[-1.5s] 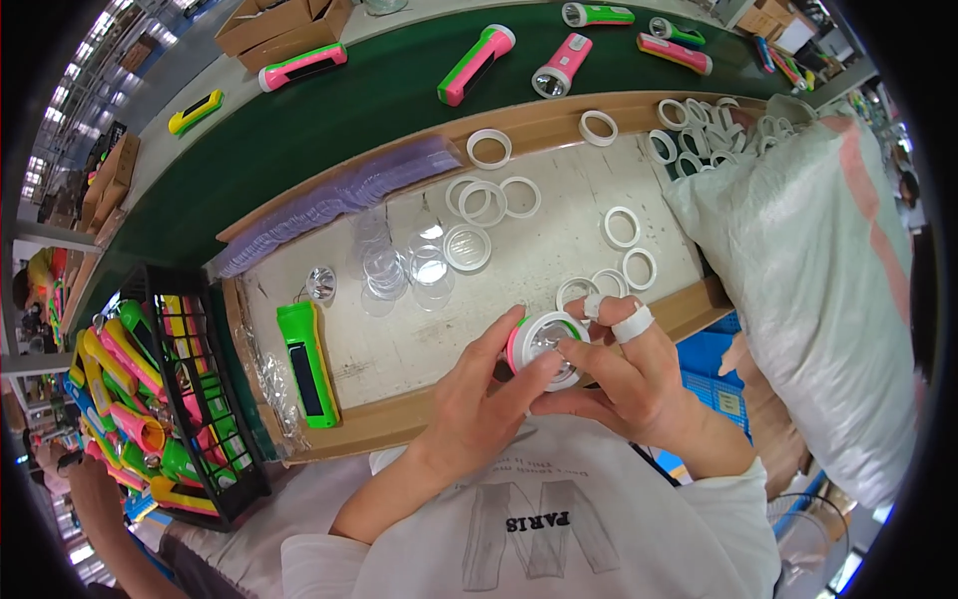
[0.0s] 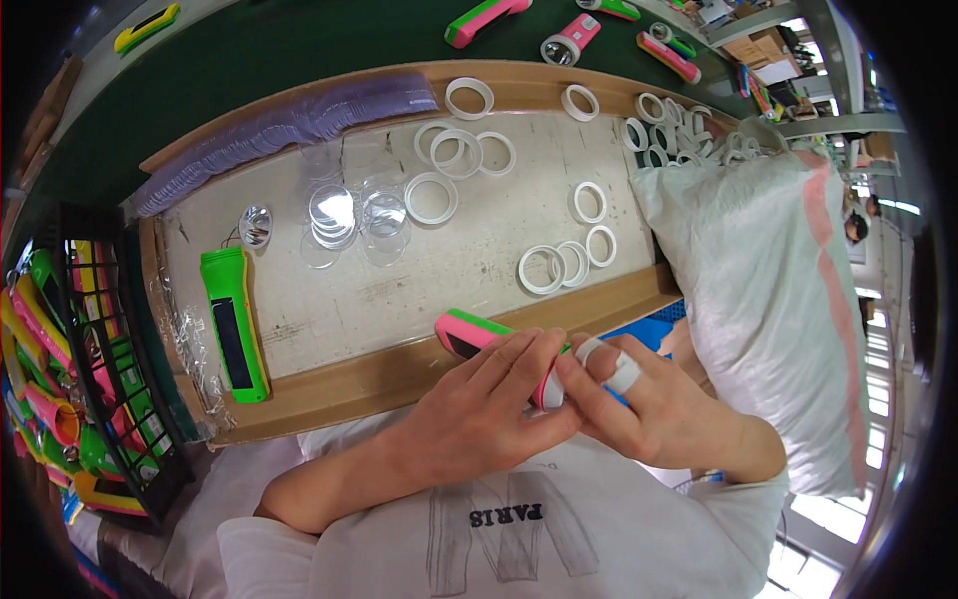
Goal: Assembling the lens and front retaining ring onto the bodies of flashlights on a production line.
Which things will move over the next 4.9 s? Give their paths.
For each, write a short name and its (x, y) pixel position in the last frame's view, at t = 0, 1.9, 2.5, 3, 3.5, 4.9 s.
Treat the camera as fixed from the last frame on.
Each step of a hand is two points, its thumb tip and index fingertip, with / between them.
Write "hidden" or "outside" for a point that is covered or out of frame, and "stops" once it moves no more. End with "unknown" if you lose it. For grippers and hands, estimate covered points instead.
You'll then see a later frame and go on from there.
pink and green flashlight: (497, 349) (500, 337) (522, 319) (539, 264) (617, 290) (606, 273)
white retaining ring: (554, 383) (557, 341) (564, 311) (604, 190) (648, 286) (703, 182)
left hand: (544, 399)/(564, 389) (546, 382)/(569, 366) (538, 344)/(573, 314) (510, 308)/(497, 253) (523, 302)/(541, 231) (545, 330)/(527, 271)
right hand: (579, 407)/(567, 349) (563, 387)/(566, 312) (549, 359)/(569, 273) (538, 236)/(533, 217) (622, 295)/(574, 224) (562, 211)/(548, 201)

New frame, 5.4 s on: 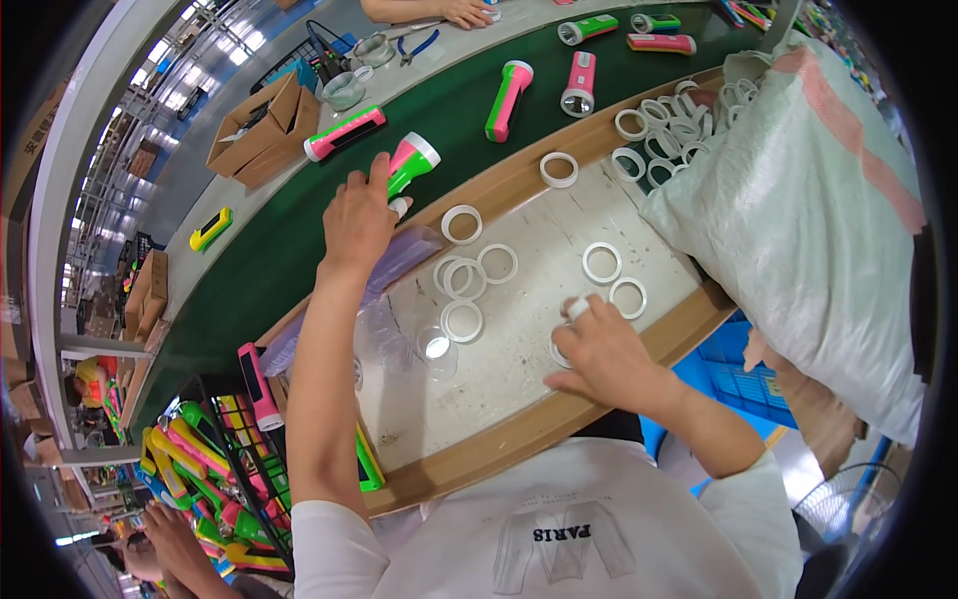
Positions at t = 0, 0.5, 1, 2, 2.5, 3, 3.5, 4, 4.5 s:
pink and green flashlight: (398, 172) (383, 139) stops
green and yellow flashlight: (367, 461) (367, 461) (367, 461) (510, 405) (507, 409) (510, 408) (509, 410) (540, 420) (470, 402)
white retaining ring: (421, 150) (419, 108) stops
white retaining ring: (566, 347) (533, 334) (517, 350) stops
clear plastic lens: hidden hidden (494, 372) (523, 369) (543, 367) (541, 372) (538, 377) (555, 401) (469, 391)
left hand: (408, 207)/(390, 165) (408, 277)/(425, 258) (482, 382)/(479, 367) (554, 404)/(512, 351) (559, 417)/(508, 355) (538, 410)/(517, 367) (555, 420)/(512, 368) (571, 423)/(531, 383) (490, 426)/(445, 376)
right hand: (555, 368)/(562, 330) (535, 366)/(534, 342) (510, 389)/(506, 364) (513, 387)/(514, 378) (525, 371)/(530, 357) (521, 357)/(531, 344) (537, 365)/(523, 361) (543, 386)/(547, 379) (544, 365)/(543, 329)

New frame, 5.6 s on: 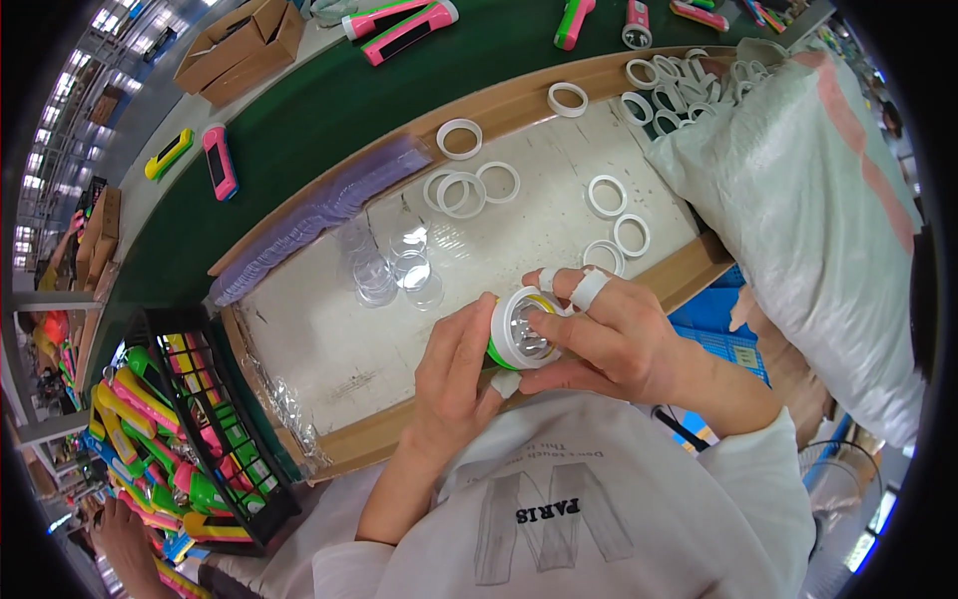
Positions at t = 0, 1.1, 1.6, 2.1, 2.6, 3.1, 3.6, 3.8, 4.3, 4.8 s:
green and yellow flashlight: (512, 337) (506, 357) (533, 360) (517, 367) (477, 266) (498, 264) (567, 248) (574, 269) (568, 290) (582, 242)
white retaining ring: (528, 326) (535, 372) (578, 381) (563, 379) (556, 228) (581, 237) (598, 220) (589, 250) (576, 207) (640, 201)
clear plastic lens: (531, 326) hidden hidden hidden hidden hidden hidden (575, 250) (557, 205) (590, 228)
left hand: (506, 361)/(493, 300) (560, 389)/(551, 378) (581, 395)/(589, 391) (563, 377)/(550, 349) (522, 278)/(506, 224) (525, 261)/(526, 212) (567, 277)/(560, 213) (595, 309)/(586, 255) (566, 287)/(581, 253) (588, 292)/(577, 240)
right hand: (536, 386)/(539, 323) (588, 397)/(532, 358) (608, 403)/(574, 342) (549, 401)/(532, 333) (539, 186)/(506, 198) (558, 186)/(525, 210) (596, 164)/(542, 175) (652, 229)/(570, 181) (582, 272)/(572, 190) (573, 261)/(580, 162)

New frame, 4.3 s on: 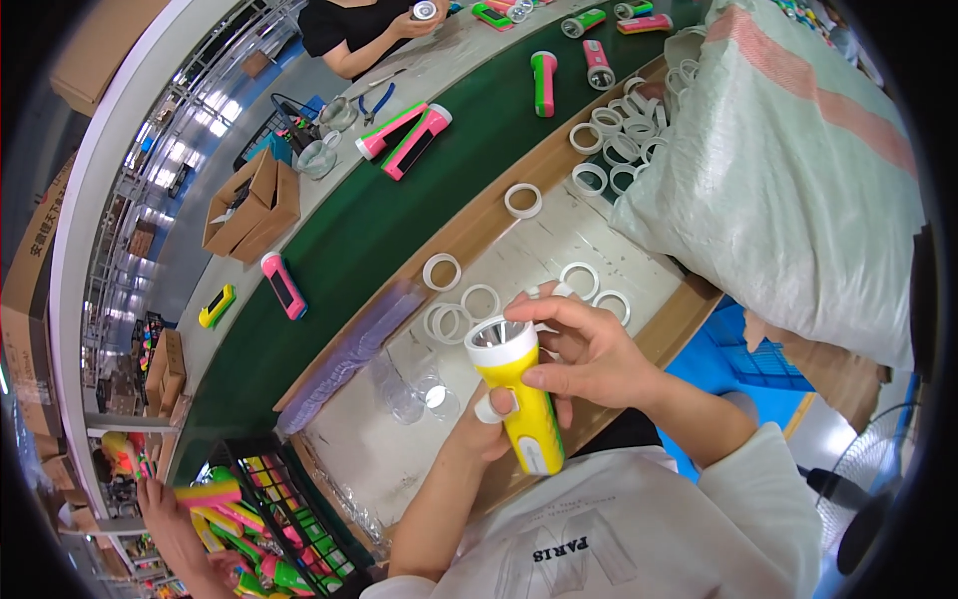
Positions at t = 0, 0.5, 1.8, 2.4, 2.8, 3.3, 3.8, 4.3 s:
green and yellow flashlight: (521, 401) (537, 349) (379, 212) (381, 232) stops
white retaining ring: (501, 341) (544, 321) (402, 183) (404, 199) stops
white retaining ring: hidden hidden (580, 346) (551, 371) (493, 389) (504, 392) stops
white retaining ring: (442, 271) (442, 271) (442, 271) (497, 314) (519, 316) stops
white retaining ring: (481, 302) (481, 302) (481, 302) (500, 322) stops
clear plastic lens: (500, 334) (542, 338) hidden hidden hidden hidden hidden hidden
clear plastic lens: hidden hidden hidden hidden (442, 401) (459, 405) (491, 407) (483, 448)
left hand: (516, 401)/(545, 357) (565, 384)/(546, 341) (395, 232)/(368, 209) (450, 354)/(460, 334) (438, 403)/(438, 388) (438, 402)/(438, 391) (346, 487)/(344, 479) (232, 466)/(231, 469)
right hand: (528, 386)/(505, 321) (515, 381)/(500, 299) (568, 373)/(569, 331) (563, 395)/(555, 379) (510, 410)/(480, 364) (494, 418)/(475, 377) (483, 389)/(489, 391) (479, 436)/(476, 439)

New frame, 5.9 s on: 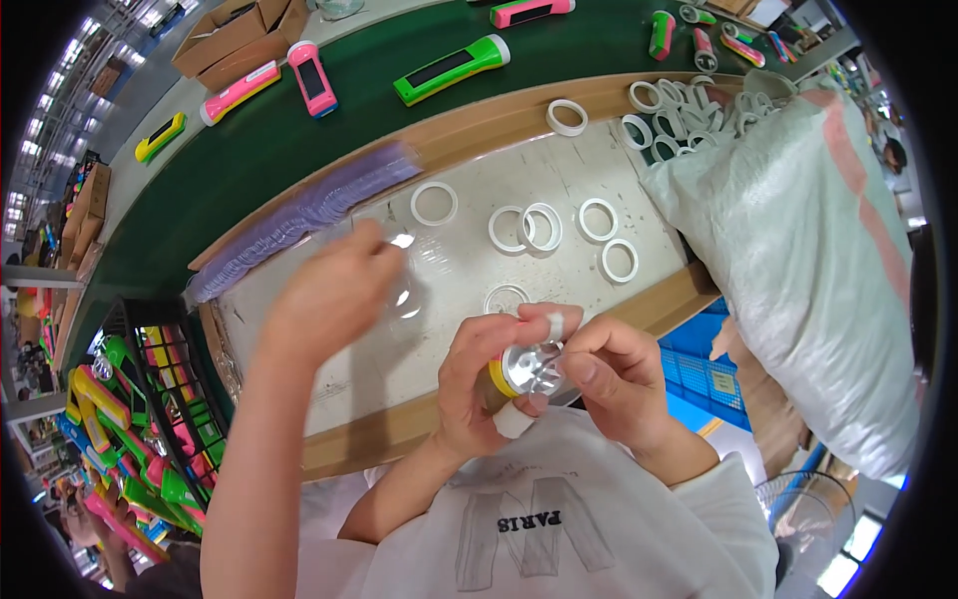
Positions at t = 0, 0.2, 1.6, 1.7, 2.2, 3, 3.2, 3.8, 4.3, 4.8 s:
pink and yellow flashlight: (512, 373) (522, 363) (490, 352) (497, 351) (500, 356) (465, 368) (462, 363) (463, 360) stops
white retaining ring: (506, 304) (506, 304) (570, 324) (576, 314) (538, 337) (533, 377) (538, 386) (554, 377) (550, 362) (541, 364)
clear plastic lens: (560, 377) (558, 367) (499, 348) (506, 347) (533, 342) hidden hidden hidden hidden hidden
left hand: (544, 376)/(534, 328) (554, 394)/(518, 321) (523, 378)/(480, 312) (527, 376)/(489, 309) (513, 376)/(505, 309) (545, 392)/(558, 386) (560, 404)/(561, 405) (556, 395)/(561, 399) stops
right hand: (578, 365)/(569, 365) (567, 341)/(563, 337) (564, 381)/(555, 290) (568, 368)/(564, 287) (542, 395)/(537, 339) (578, 411)/(544, 350) (604, 408)/(532, 392) (591, 407)/(576, 338) (584, 402)/(572, 332) (583, 410)/(565, 327)

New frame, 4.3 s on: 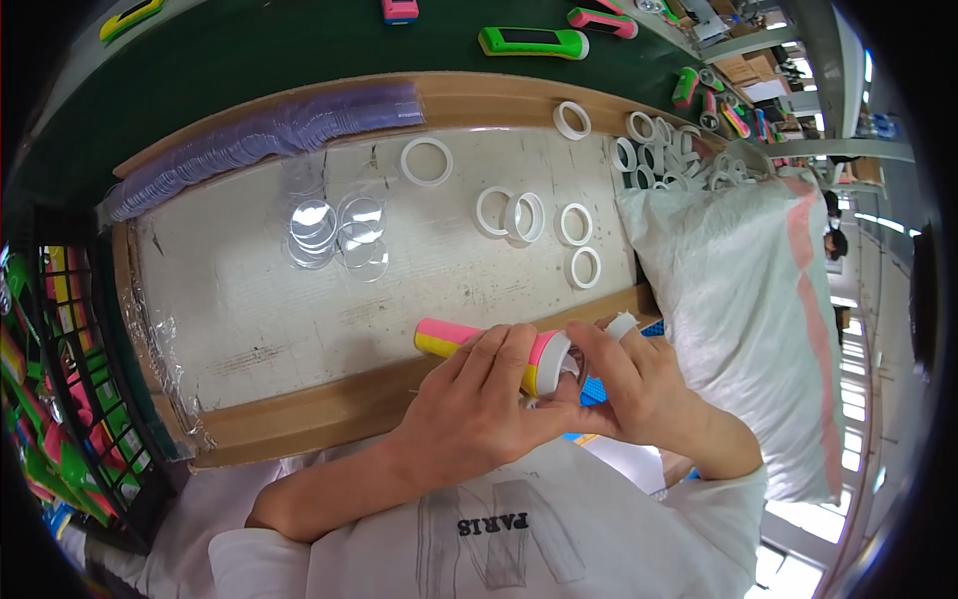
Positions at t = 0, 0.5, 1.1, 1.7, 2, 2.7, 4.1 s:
pink and yellow flashlight: (488, 349) (491, 354) (499, 346) (505, 394) (480, 320) (484, 294) (385, 20)
white retaining ring: (557, 365) (556, 369) (543, 354) (537, 329) (493, 259) (497, 267) (450, 19)
white retaining ring: (524, 217) (524, 217) (524, 217) (524, 217) (524, 217) (524, 217) (503, 234)
clear plastic lens: hidden hidden (549, 356) hidden hidden (528, 265) hidden
left hand: (534, 391)/(545, 396) (533, 395)/(539, 397) (509, 378)/(538, 356) (536, 395)/(520, 358) (525, 334)/(488, 291) (515, 318)/(498, 263) (168, 295)/(160, 267)
right hand: (558, 404)/(569, 335) (561, 412)/(570, 331) (527, 405)/(551, 317) (558, 357)/(537, 298) (526, 258)/(516, 240) (529, 291)/(541, 233) (493, 274)/(504, 258)

